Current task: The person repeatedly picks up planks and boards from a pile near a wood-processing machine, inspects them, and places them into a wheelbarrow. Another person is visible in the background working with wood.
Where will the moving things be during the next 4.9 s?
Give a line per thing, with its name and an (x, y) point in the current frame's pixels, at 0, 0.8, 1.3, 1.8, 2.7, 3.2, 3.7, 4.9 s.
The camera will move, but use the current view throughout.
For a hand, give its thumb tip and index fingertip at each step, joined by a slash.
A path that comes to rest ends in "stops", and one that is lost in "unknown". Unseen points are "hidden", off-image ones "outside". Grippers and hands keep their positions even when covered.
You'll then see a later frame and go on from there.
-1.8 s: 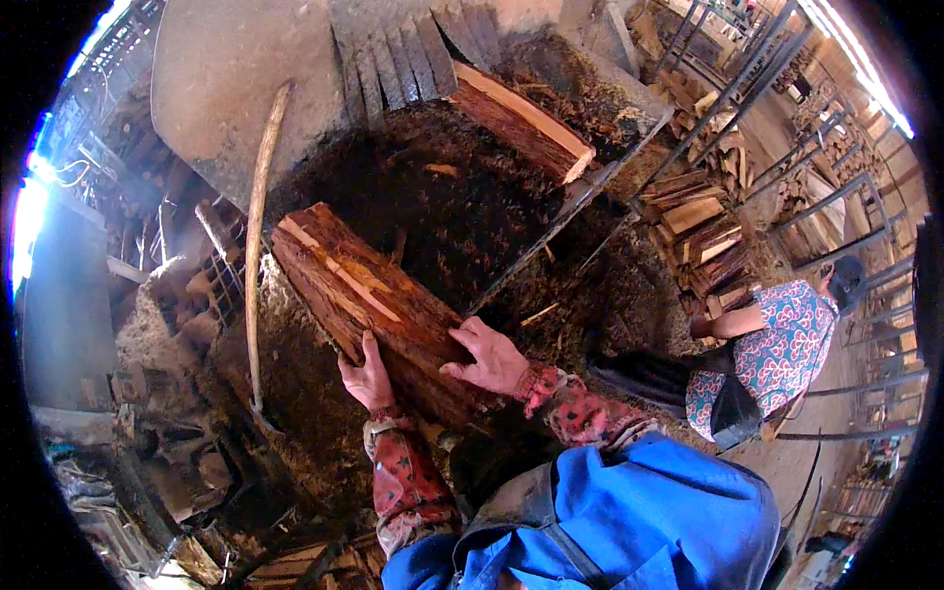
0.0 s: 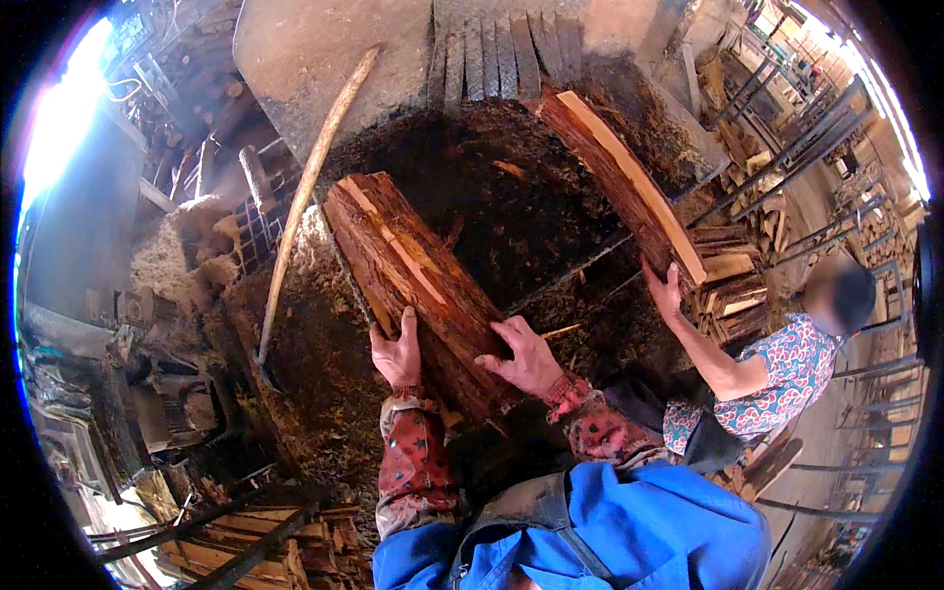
thin reddish bark slab: hidden hidden hidden hidden (356, 172) (356, 172) (360, 172) (406, 199)
left hand: (408, 309)/(386, 313) (407, 311)/(386, 314) (406, 310)/(386, 314) (406, 311)/(387, 313) (413, 309)/(394, 310) (419, 308)/(391, 313) (433, 307)/(394, 318) (422, 307)/(386, 317)
right hand: (480, 362)/(496, 324) (480, 362)/(496, 324) (480, 362)/(496, 323) (480, 362)/(496, 324) (490, 354)/(500, 318) (410, 264)/(413, 243) (300, 245)/(286, 226) (399, 240)/(372, 213)

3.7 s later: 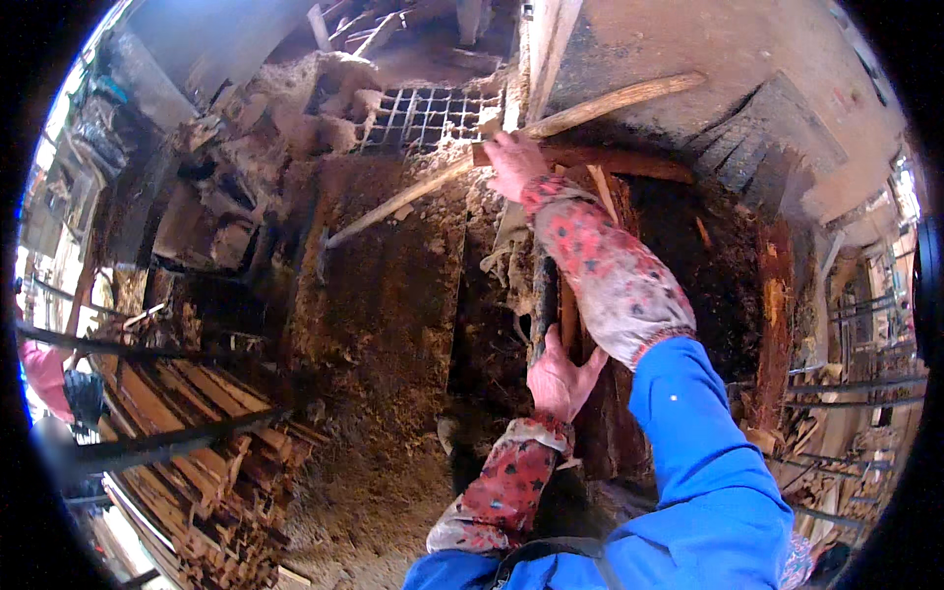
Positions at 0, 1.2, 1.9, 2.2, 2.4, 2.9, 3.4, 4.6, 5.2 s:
thin reddish bark slab: (587, 158) (673, 242) (640, 274) (645, 272) (652, 290) (639, 298) (643, 294) (650, 327) (650, 327)
pale-faced wood slab: hidden (690, 304) (664, 262) (666, 264) (674, 282) (659, 294) (659, 292) (658, 312) (658, 312)
left hand: (607, 347)/(551, 326) (602, 342)/(547, 321) (591, 340)/(552, 325) (585, 337)/(548, 320) (589, 339)/(545, 322) (585, 337)/(555, 320) (589, 336)/(550, 318) stops
right hand: (493, 180)/(491, 150) (699, 300)/(707, 263) (668, 378)/(685, 348) (652, 359)/(681, 319) (662, 376)/(675, 336) (636, 412)/(666, 377) (634, 407)/(659, 381) (638, 426)/(665, 402) (694, 367)/(714, 347)

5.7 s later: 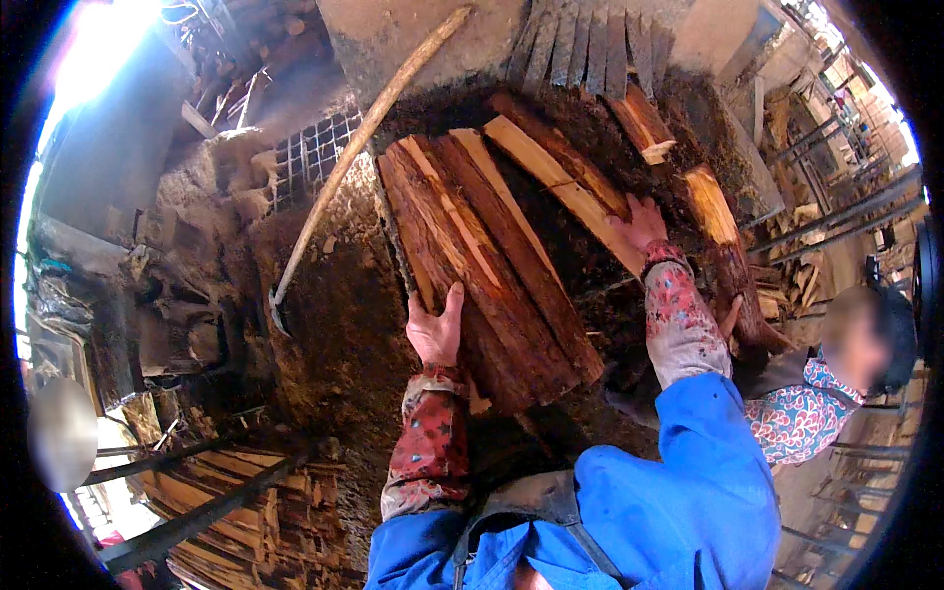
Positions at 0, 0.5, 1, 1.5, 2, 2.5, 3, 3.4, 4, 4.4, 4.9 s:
pair of orange-streaked bark slabs: (572, 171) (575, 194) (554, 215) (493, 260) (465, 268) stops
narrow dark bark slab: hidden hidden hidden hidden hidden hidden hidden (717, 382) (717, 382) (508, 188) (517, 193)
left hand: (453, 286)/(429, 285) (455, 287)/(433, 282) (446, 294)/(427, 287) (441, 292)/(420, 291) (435, 294)/(418, 288) (425, 292)/(414, 290) (430, 286)/(420, 286) (433, 286)/(422, 288) (434, 288)/(418, 287) (427, 302)/(415, 299) (428, 302)/(417, 301)
right hand: (608, 220)/(633, 193) (626, 252)/(646, 235) (584, 309)/(602, 276) (506, 357)/(535, 312) (495, 364)/(510, 320) (493, 366)/(510, 324) (500, 360)/(517, 318) (503, 361)/(521, 317) (509, 362)/(523, 320) (557, 289)/(568, 255) (565, 283)/(572, 245)

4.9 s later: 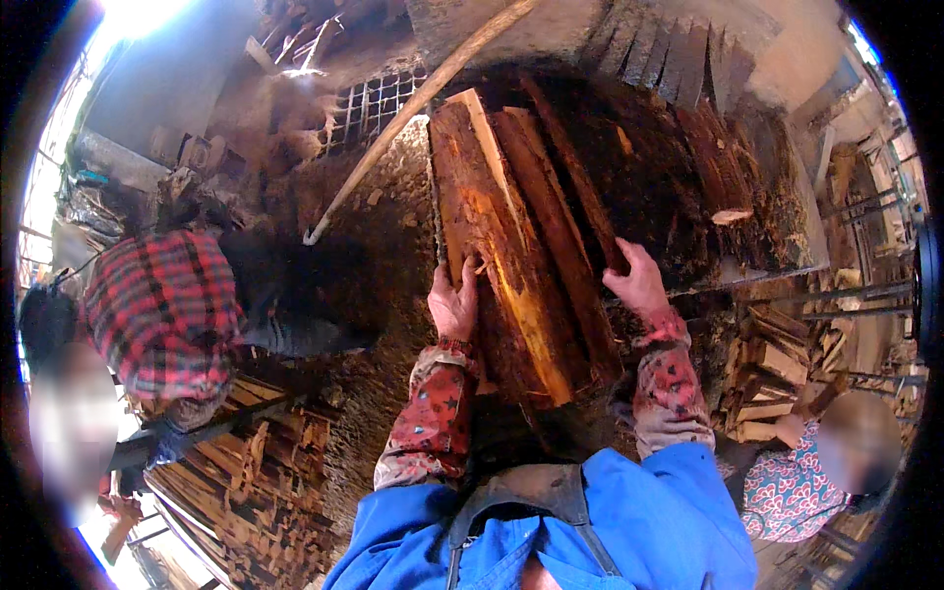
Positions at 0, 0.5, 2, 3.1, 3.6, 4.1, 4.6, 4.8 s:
narrow dark bark slab: (577, 174) (570, 221) hidden (570, 220) stops
pair of brown bark slabs: hidden hidden hidden (706, 171) (706, 171) (616, 179) (599, 178) (602, 177)
left hand: (468, 260)/(457, 258) (478, 255)/(457, 257) (493, 228)/(478, 244) (484, 248)/(467, 247) stops
right hand: (607, 272)/(620, 237) (604, 355)/(618, 309) (622, 299)/(628, 260) (599, 347)/(615, 300) (628, 259)/(647, 230) (636, 232)/(657, 208) (618, 261)/(631, 216) (629, 257)/(642, 213)

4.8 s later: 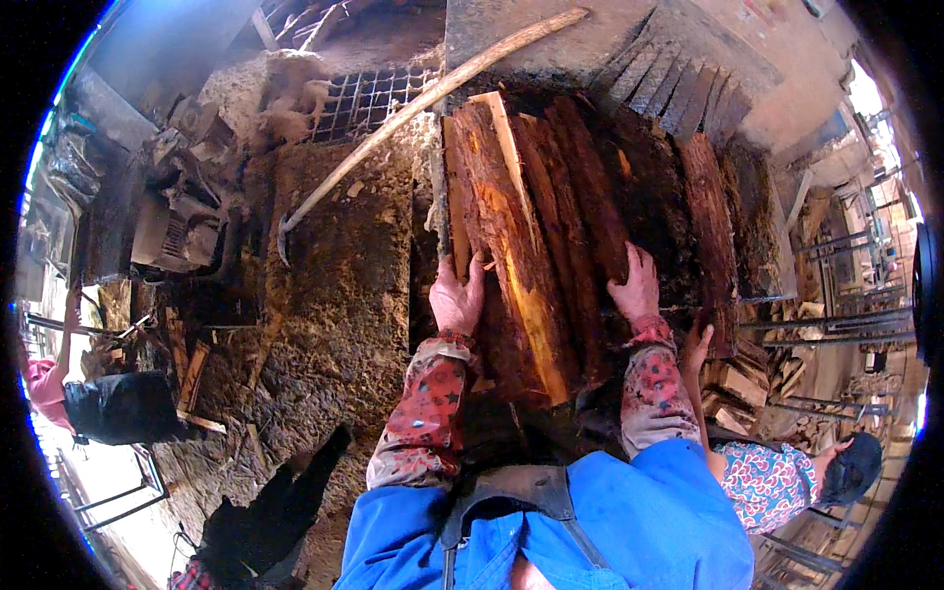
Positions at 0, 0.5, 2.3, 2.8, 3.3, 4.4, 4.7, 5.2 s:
pair of brown bark slabs: (597, 202) (600, 213) (563, 233) (561, 222) stops
left hand: (479, 256)/(457, 256) (479, 257)/(458, 256) (477, 254)/(460, 255) (479, 254)/(459, 256) (488, 252)/(465, 262) (495, 261)/(473, 269) stops
right hand: (612, 281)/(630, 240) (611, 317)/(633, 270) (572, 356)/(591, 308) (561, 350)/(591, 299) (574, 360)/(588, 302) (571, 341)/(595, 299) (574, 338)/(597, 298) (568, 347)/(592, 303)

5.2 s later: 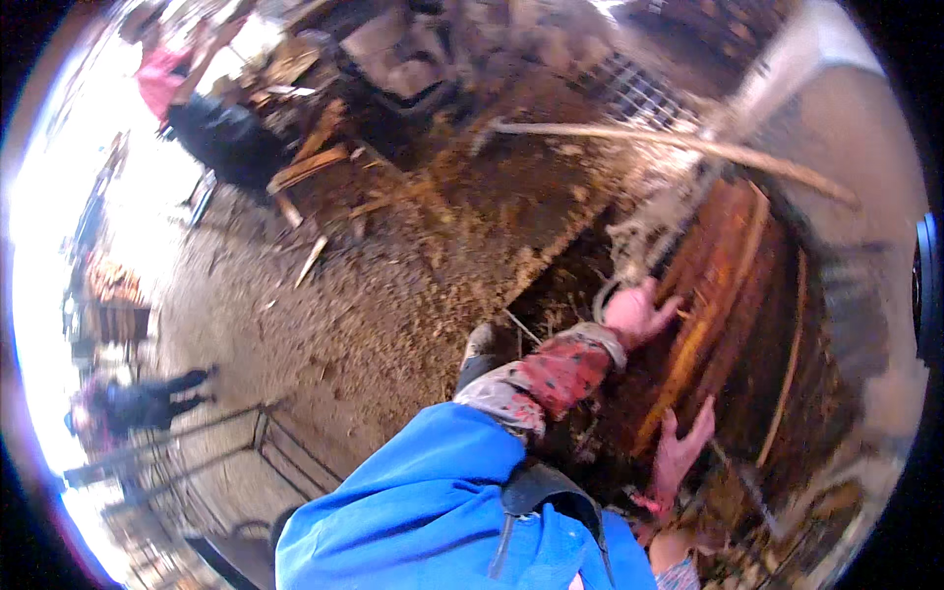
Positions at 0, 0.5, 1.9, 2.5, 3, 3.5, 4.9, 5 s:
long pale flat-faced slab: (794, 357) (794, 357) (760, 365) (754, 322) (737, 310) stops
left hand: (676, 302)/(652, 294) (672, 292)/(656, 275) stops
right hand: (669, 412)/(711, 396) (672, 410)/(715, 394) (693, 442)/(723, 437) (674, 416)/(718, 412) (657, 407)/(708, 402) (653, 409)/(702, 398) stops

